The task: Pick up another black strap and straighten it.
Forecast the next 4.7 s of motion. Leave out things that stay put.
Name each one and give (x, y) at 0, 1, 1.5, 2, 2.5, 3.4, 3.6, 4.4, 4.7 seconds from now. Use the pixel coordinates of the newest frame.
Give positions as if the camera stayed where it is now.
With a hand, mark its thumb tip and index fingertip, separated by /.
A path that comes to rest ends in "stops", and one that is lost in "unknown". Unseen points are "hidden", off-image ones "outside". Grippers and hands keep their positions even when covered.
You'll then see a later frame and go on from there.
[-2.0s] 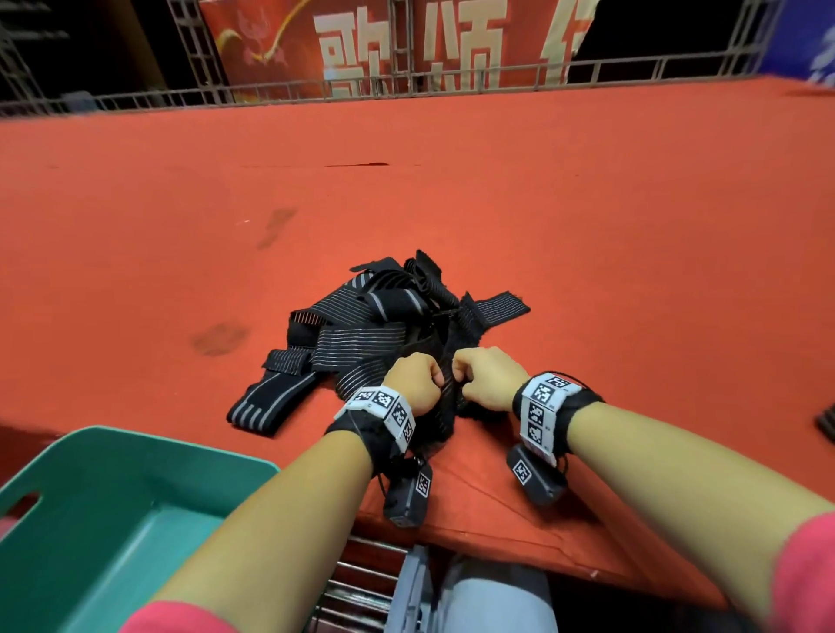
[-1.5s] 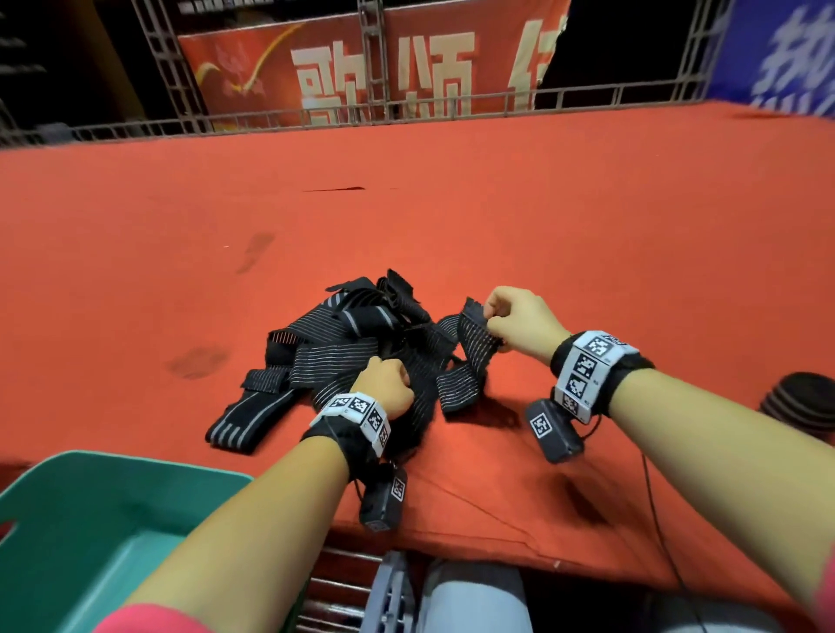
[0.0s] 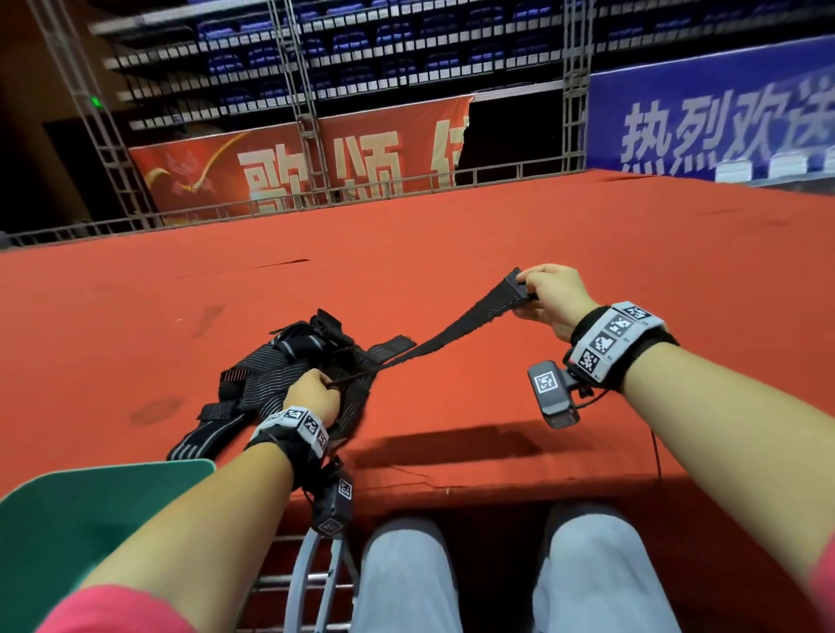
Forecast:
black pinstriped elastic strap: (441, 339) (469, 424) (469, 436) (469, 438) (454, 450) stops
black pinstriped elastic strap: hidden hidden hidden hidden hidden (333, 415) (338, 416) (361, 385) (357, 374)
left hand: (329, 393)/(331, 389) (362, 436)/(367, 427) (362, 450)/(372, 442) (363, 453)/(373, 447) (354, 432)/(360, 428) (322, 402)/(327, 393) (328, 404)/(332, 393) (332, 399)/(343, 386) (301, 386)/(314, 369)
right hand: (530, 289)/(519, 280) (570, 390)/(558, 390) (569, 421)/(565, 416) (571, 432)/(565, 426) (508, 399)/(501, 398) (343, 398)/(325, 386) (343, 400)/(339, 393) (375, 366)/(381, 360) (388, 355)/(395, 347)

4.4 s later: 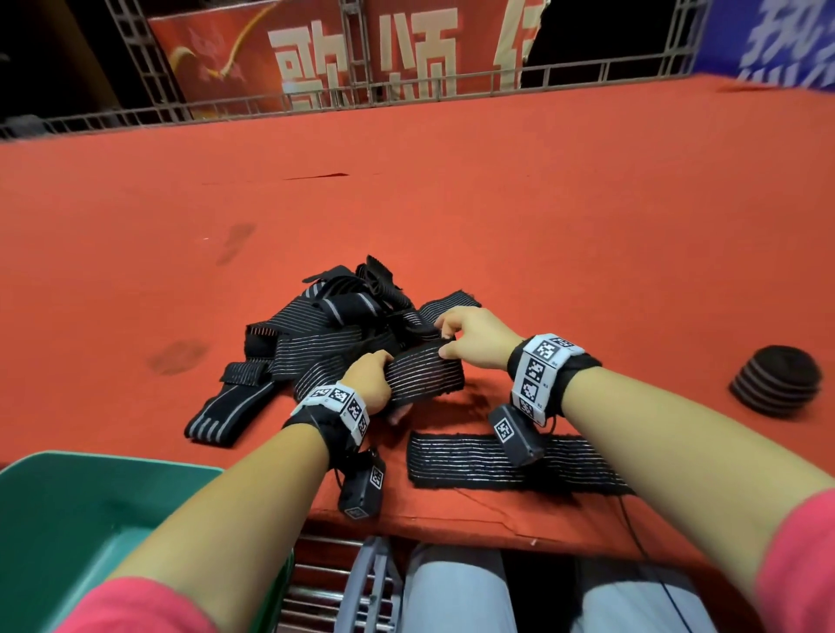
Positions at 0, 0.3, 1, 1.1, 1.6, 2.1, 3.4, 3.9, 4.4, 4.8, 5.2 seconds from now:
black pinstriped elastic strap: (420, 372) (417, 358) (440, 354) (442, 351) (446, 341) (423, 365) (496, 336) (512, 340) (527, 356) (523, 351) (492, 318)
left hand: (383, 384)/(395, 365) (344, 364)/(361, 340) (414, 390)/(399, 371) (415, 387)/(405, 368) (402, 374)/(405, 358) (387, 367)/(402, 355) (396, 372)/(396, 358) (497, 313)/(493, 279) (524, 298)/(526, 296) (524, 296)/(526, 298) (459, 249)/(465, 256)
right hand: (443, 353)/(451, 346) (461, 340)/(472, 331) (480, 331)/(488, 329) (486, 328)/(492, 327) (504, 321)/(511, 320) (433, 368)/(419, 327) (527, 294)/(532, 294) (518, 279)/(522, 279) (533, 287)/(532, 268) (528, 323)/(528, 316) (519, 361)/(520, 353)

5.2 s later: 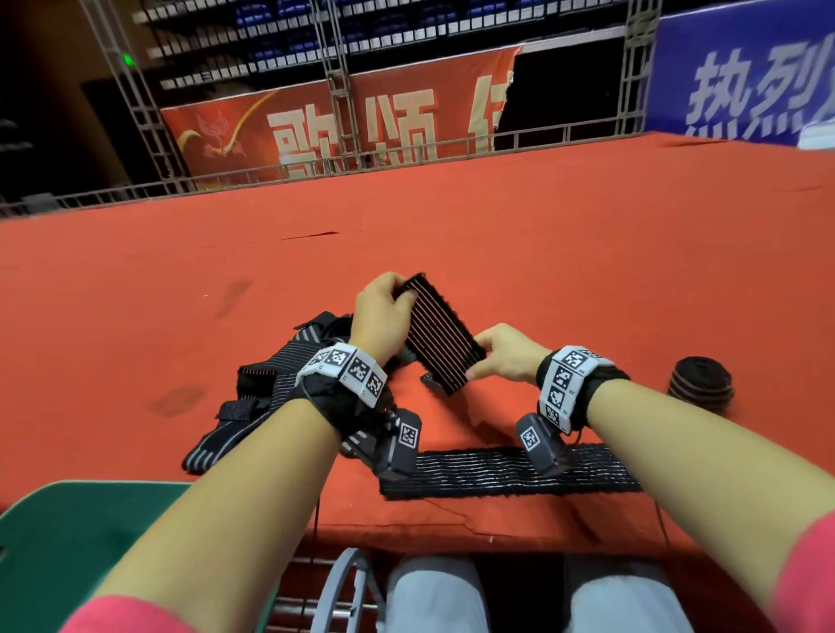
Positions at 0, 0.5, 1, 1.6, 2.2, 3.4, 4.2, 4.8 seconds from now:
black pinstriped elastic strap: (441, 342) (415, 356) (410, 369) (409, 367) (470, 411) (512, 464) (513, 464) (528, 462)
left hand: (408, 288)/(413, 293) (326, 279)/(330, 280) (332, 296)/(336, 297) (333, 313)/(337, 315) (355, 352)/(357, 353) (393, 456)/(385, 468) (390, 459)/(381, 467) (457, 456)/(451, 433)
right hand: (469, 379)/(469, 372) (503, 406)/(485, 393) (490, 434)/(484, 417) (475, 365)/(472, 364) (573, 381)/(562, 357) (635, 455)/(631, 439) (636, 455)/(633, 440) (618, 465)/(644, 464)

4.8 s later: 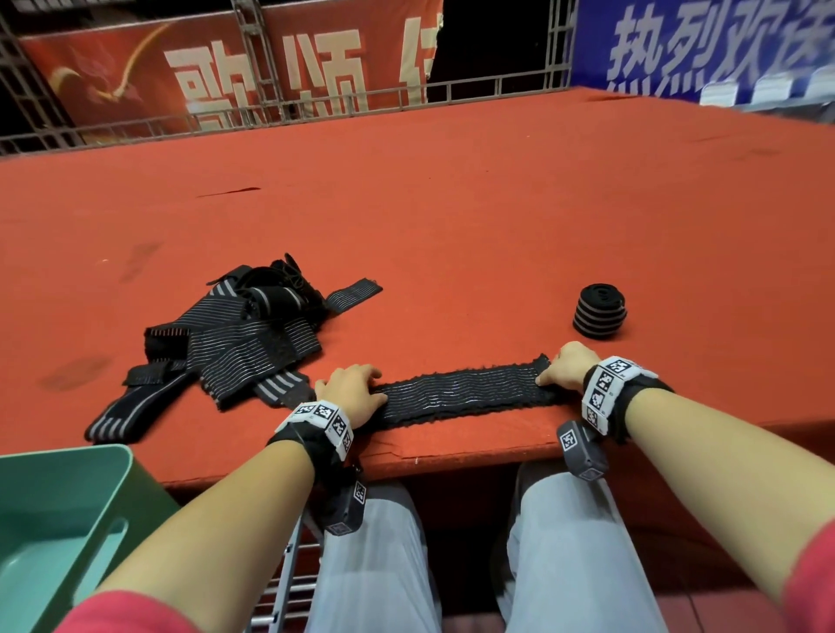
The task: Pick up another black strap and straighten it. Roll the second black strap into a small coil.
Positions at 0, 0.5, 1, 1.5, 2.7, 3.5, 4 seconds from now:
black pinstriped elastic strap: (454, 392) (470, 382) (462, 385) (437, 365) (410, 363) (425, 365) (442, 378)
left hand: (387, 393)/(381, 373) (401, 410)/(391, 397) (403, 424)/(398, 405) (390, 399)/(386, 386) (376, 400)/(372, 392) (395, 433)/(417, 405) (437, 431)/(449, 419)
right hand: (533, 384)/(554, 381) (556, 347)/(559, 342) (538, 334)/(538, 330) (511, 312)/(504, 302) (430, 360)/(425, 346) (436, 447)/(422, 429) (469, 451)/(462, 447)

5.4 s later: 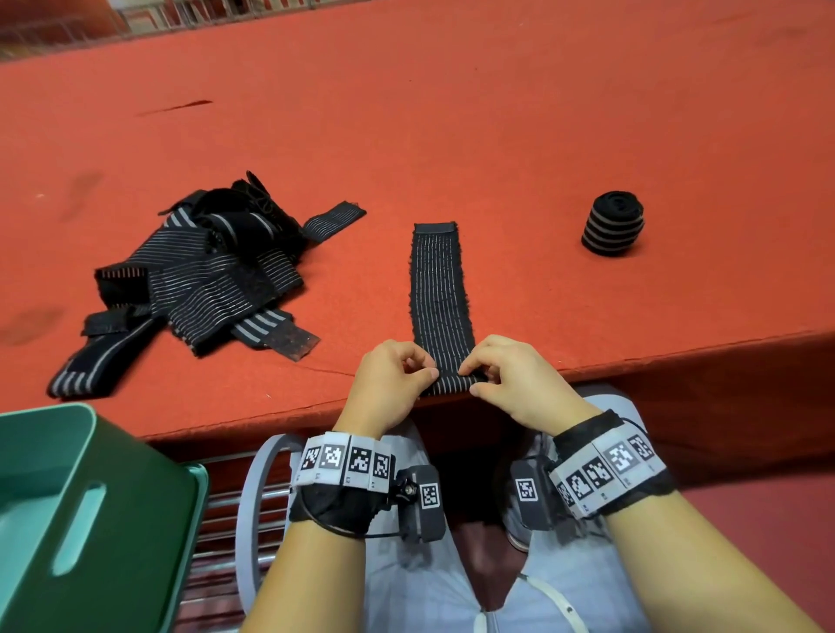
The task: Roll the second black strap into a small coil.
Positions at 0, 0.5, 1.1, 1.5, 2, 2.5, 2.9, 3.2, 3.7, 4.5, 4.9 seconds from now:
black pinstriped elastic strap: (441, 308) (441, 309) (440, 307) (440, 305) (439, 302) (439, 299) stops
left hand: (436, 371)/(434, 371) (439, 397)/(444, 378) (435, 383)/(440, 372) (429, 367)/(435, 371) (444, 383)/(443, 365) (435, 370)/(436, 354) (431, 354)/(432, 352) (433, 355)/(438, 348) (435, 369)/(438, 346) (437, 354)/(437, 346) (434, 344)/(435, 336)
right hand: (470, 389)/(459, 375) (471, 384)/(464, 375) (471, 372)/(465, 371) (469, 360)/(461, 364) (467, 360)/(463, 364) (463, 368)/(455, 357) (462, 351)/(461, 348) (461, 347)/(452, 339) (457, 356)/(451, 346) (463, 349)/(463, 341) (462, 337)/(462, 339)

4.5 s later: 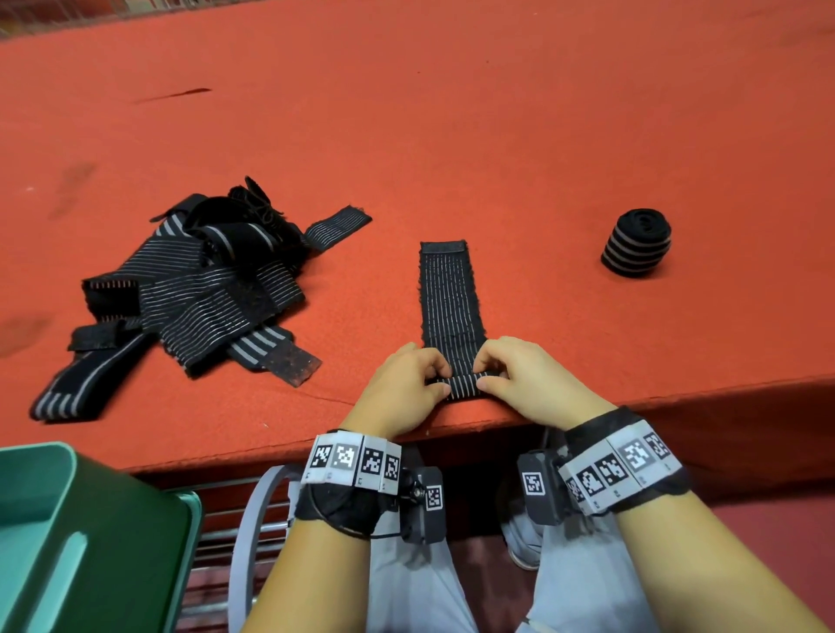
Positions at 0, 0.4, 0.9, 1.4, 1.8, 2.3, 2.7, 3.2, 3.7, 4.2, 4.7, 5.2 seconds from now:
black pinstriped elastic strap: (451, 321) (451, 319) (450, 316) (455, 331) (453, 326) (452, 325) (453, 323) (459, 332) stops
left hand: (448, 386)/(448, 378) (445, 375)/(446, 366) (448, 383)/(448, 367) (450, 377)/(451, 376) (456, 393)/(455, 371) (448, 371)/(450, 363) (454, 387)/(460, 359) (466, 393)/(464, 371) (461, 385)/(462, 366) (459, 375)/(456, 366) (461, 372)/(464, 363) (461, 377)/(459, 356)

